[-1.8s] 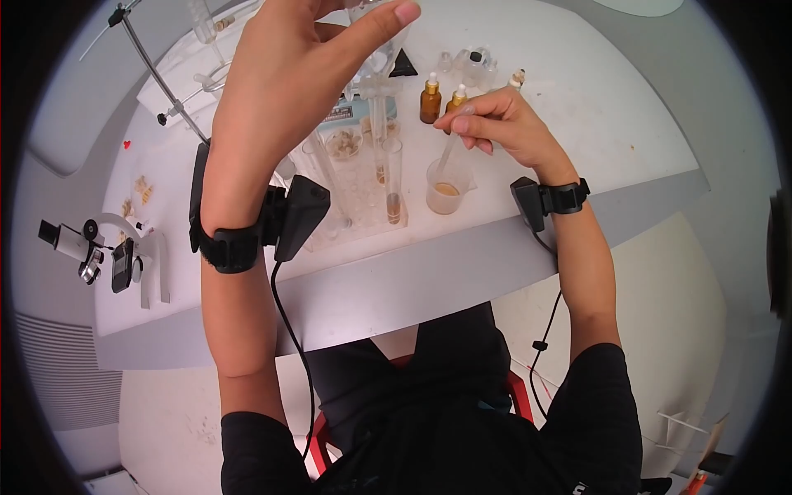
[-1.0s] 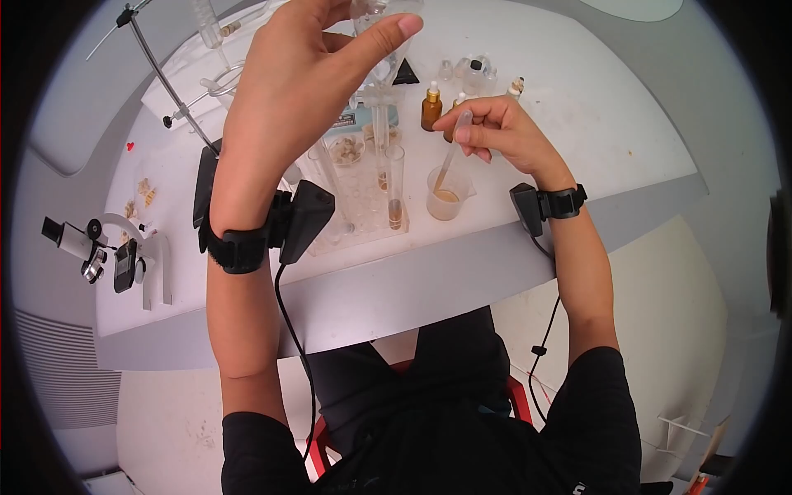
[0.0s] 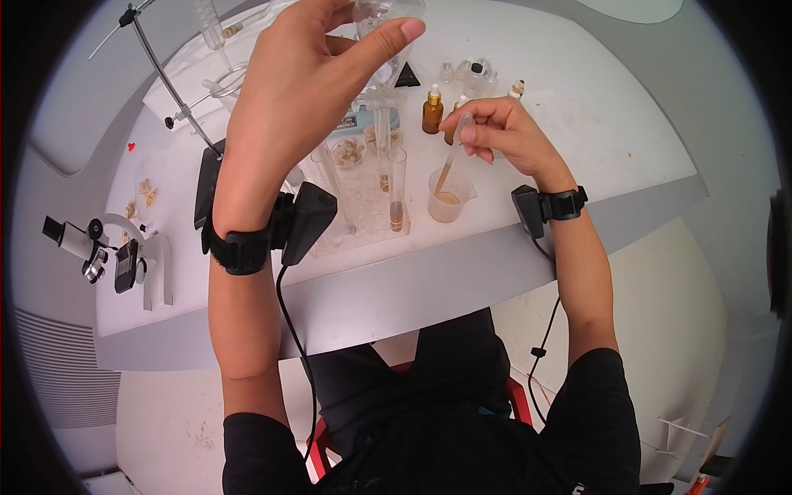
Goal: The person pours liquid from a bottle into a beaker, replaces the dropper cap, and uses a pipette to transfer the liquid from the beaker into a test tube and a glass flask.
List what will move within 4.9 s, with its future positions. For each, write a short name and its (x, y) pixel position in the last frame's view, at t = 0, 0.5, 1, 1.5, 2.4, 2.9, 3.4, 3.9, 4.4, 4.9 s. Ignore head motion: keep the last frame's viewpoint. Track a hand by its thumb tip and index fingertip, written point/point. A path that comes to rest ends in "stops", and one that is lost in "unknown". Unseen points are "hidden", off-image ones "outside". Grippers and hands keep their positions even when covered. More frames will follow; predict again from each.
clear plastic pipette: (452, 155) (469, 138) (483, 125) outside outside outside outside stops
round glass flask with long stem: (382, 30) (385, 27) (381, 11) (366, 9) (342, 22) (339, 24) (338, 27) (338, 31) stops
left hand: (419, 24)/(372, 0) (417, 26)/(370, 8) (410, 33)/outside (390, 27)/outside (368, 43)/(338, 9) (363, 46)/(335, 10) (362, 47)/(335, 11) (362, 50)/(335, 13) stops
right hand: (459, 133)/(445, 130) (493, 94)/(476, 102) (515, 78)/(496, 84) outside unknown

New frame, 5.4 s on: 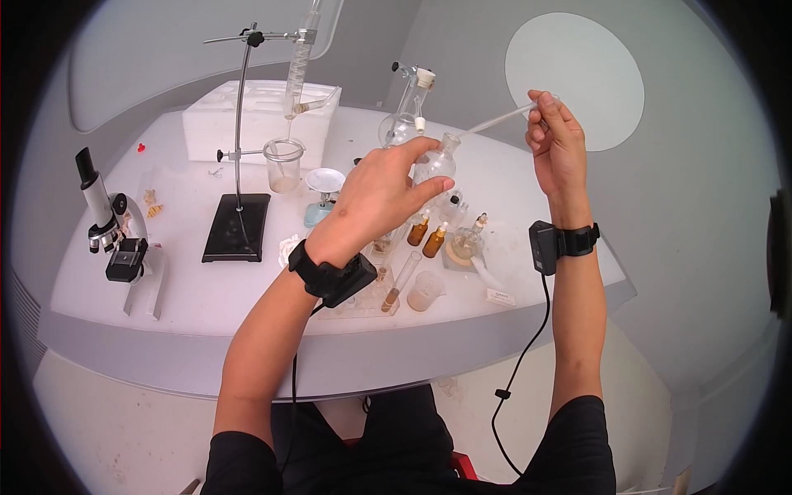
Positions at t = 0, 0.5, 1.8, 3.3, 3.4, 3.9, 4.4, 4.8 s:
clear plastic pipette: (506, 115) (489, 214) (445, 262) (464, 246) (468, 243) (535, 141) (510, 116) (510, 117)
round glass flask with long stem: (434, 167) (441, 164) (444, 184) (447, 163) stops
left hand: (452, 185)/(431, 154) (456, 181)/(434, 149) (472, 184)/(447, 152) (461, 176)/(434, 146) (462, 179)/(438, 147) (466, 178)/(441, 146) (462, 180)/(437, 146) (457, 181)/(431, 147)
right hand: (550, 96)/(531, 96) (521, 187)/(504, 189) (456, 244)/(446, 244) (486, 219)/(472, 223) (497, 215)/(481, 216) (580, 141)/(561, 132) (562, 101)/(538, 98) (558, 100)/(535, 98)

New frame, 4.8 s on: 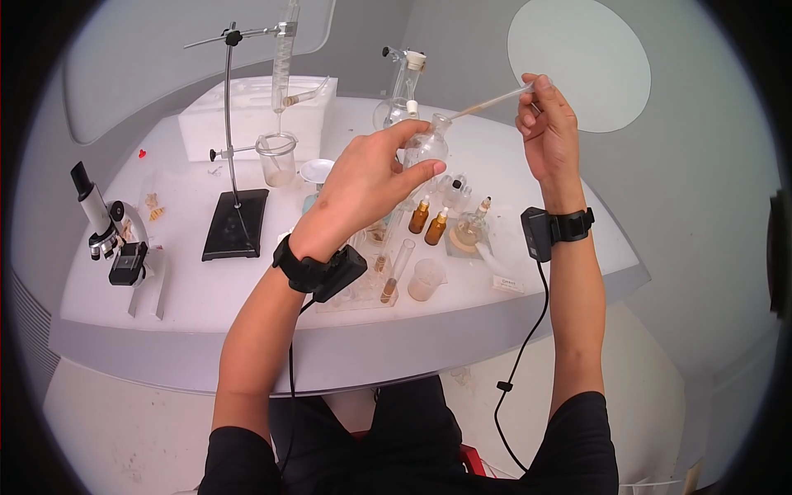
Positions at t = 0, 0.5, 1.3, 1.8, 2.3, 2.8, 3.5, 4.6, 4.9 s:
clear plastic pipette: (496, 100) (489, 97) (453, 239) (442, 250) (439, 251) (441, 251) (439, 251) (503, 181) (514, 109)
round glass flask with long stem: (426, 150) (418, 150) (434, 159) hidden hidden hidden (429, 175) (424, 154) (425, 153)
left hand: (439, 171)/(413, 136) (435, 171)/(412, 136) (463, 172)/(439, 139) (460, 173)/(431, 140) (466, 178)/(436, 141) (465, 177)/(435, 143) (462, 175)/(433, 141) (440, 169)/(422, 132) (438, 170)/(418, 134)
right hand: (548, 79)/(523, 78) (541, 75)/(518, 74) (471, 215)/(460, 219) (452, 236)/(441, 235) (449, 236)/(439, 235) (449, 235)/(439, 234) (450, 235)/(438, 232) (536, 170)/(519, 164) (562, 102)/(541, 94)

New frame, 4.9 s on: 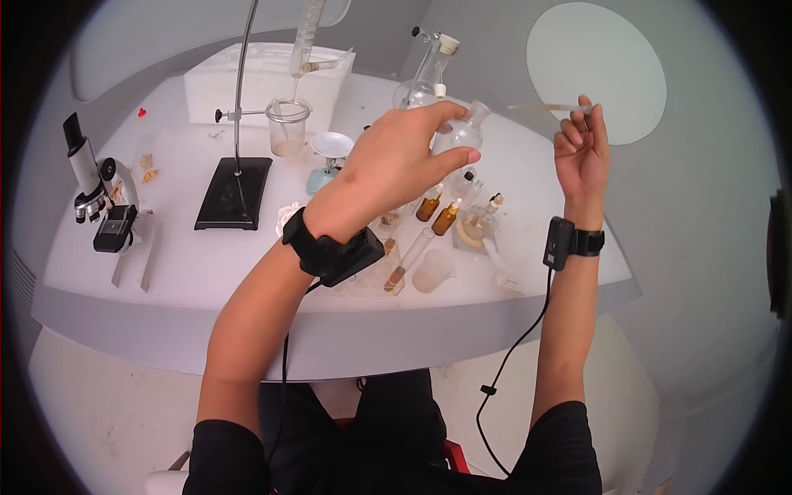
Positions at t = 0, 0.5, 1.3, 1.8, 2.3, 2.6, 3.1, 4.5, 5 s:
clear plastic pipette: (552, 108) (527, 90) (523, 85) (491, 213) (453, 244) (457, 241) (460, 241) (449, 241) (450, 240)
round glass flask with long stem: (459, 137) (445, 138) (437, 138) (457, 133) (431, 162) (452, 146) (480, 126) hidden hidden
left hand: (473, 158)/(453, 116) (461, 159)/(445, 114) (450, 160)/(436, 114) (465, 155)/(446, 115) (427, 191)/(411, 156) (397, 211)/(379, 168) (427, 107)/(410, 84) (490, 179)/(456, 123) (490, 174)/(450, 118)
right hand: (602, 110)/(581, 97) (585, 74)/(556, 66) (581, 64)/(556, 57) (523, 186)/(501, 186) (472, 220)/(458, 218) (471, 220)/(460, 218) (470, 218)/(463, 217) (464, 222)/(456, 224) (463, 224)/(454, 224)

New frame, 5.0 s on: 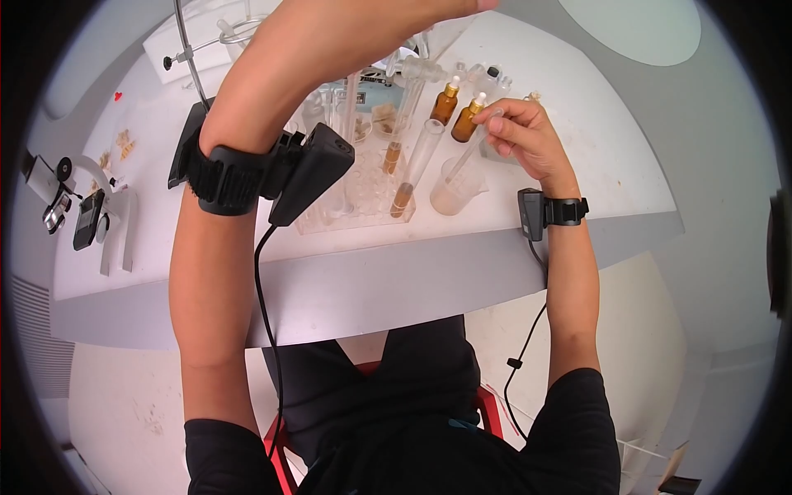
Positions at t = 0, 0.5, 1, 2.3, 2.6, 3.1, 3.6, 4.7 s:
clear plastic pipette: (474, 145) (473, 146) (475, 145) outside outside outside outside (480, 152)
left hand: (526, 5)/outside outside outside (489, 1)/outside outside outside (445, 6)/outside (519, 13)/outside
right hand: (489, 122)/(477, 123) (488, 124)/(475, 122) (488, 123)/(474, 120) (658, 5)/outside unknown

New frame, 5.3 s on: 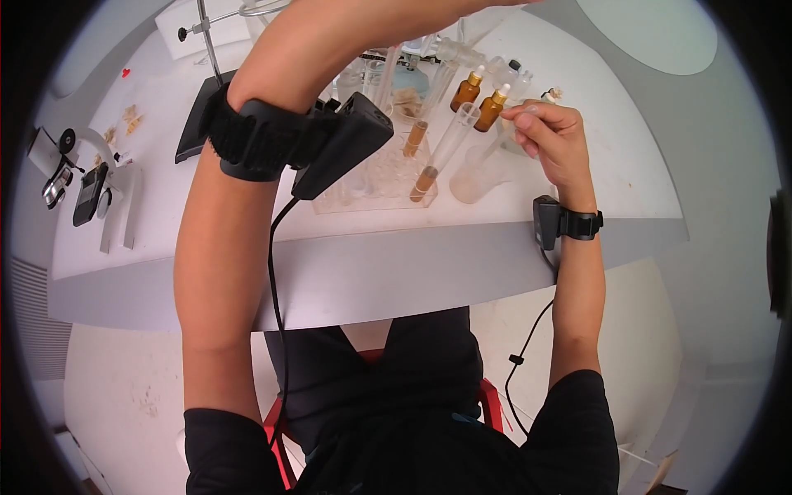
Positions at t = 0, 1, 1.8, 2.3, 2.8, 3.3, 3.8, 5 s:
clear plastic pipette: (496, 144) (501, 141) (573, 96) (566, 42) (546, 45) (548, 44) hidden outside
right hand: (516, 117)/(504, 117) (515, 120)/(513, 124) (623, 81)/(594, 65) (645, 14)/outside (608, 6)/outside (612, 6)/outside unknown

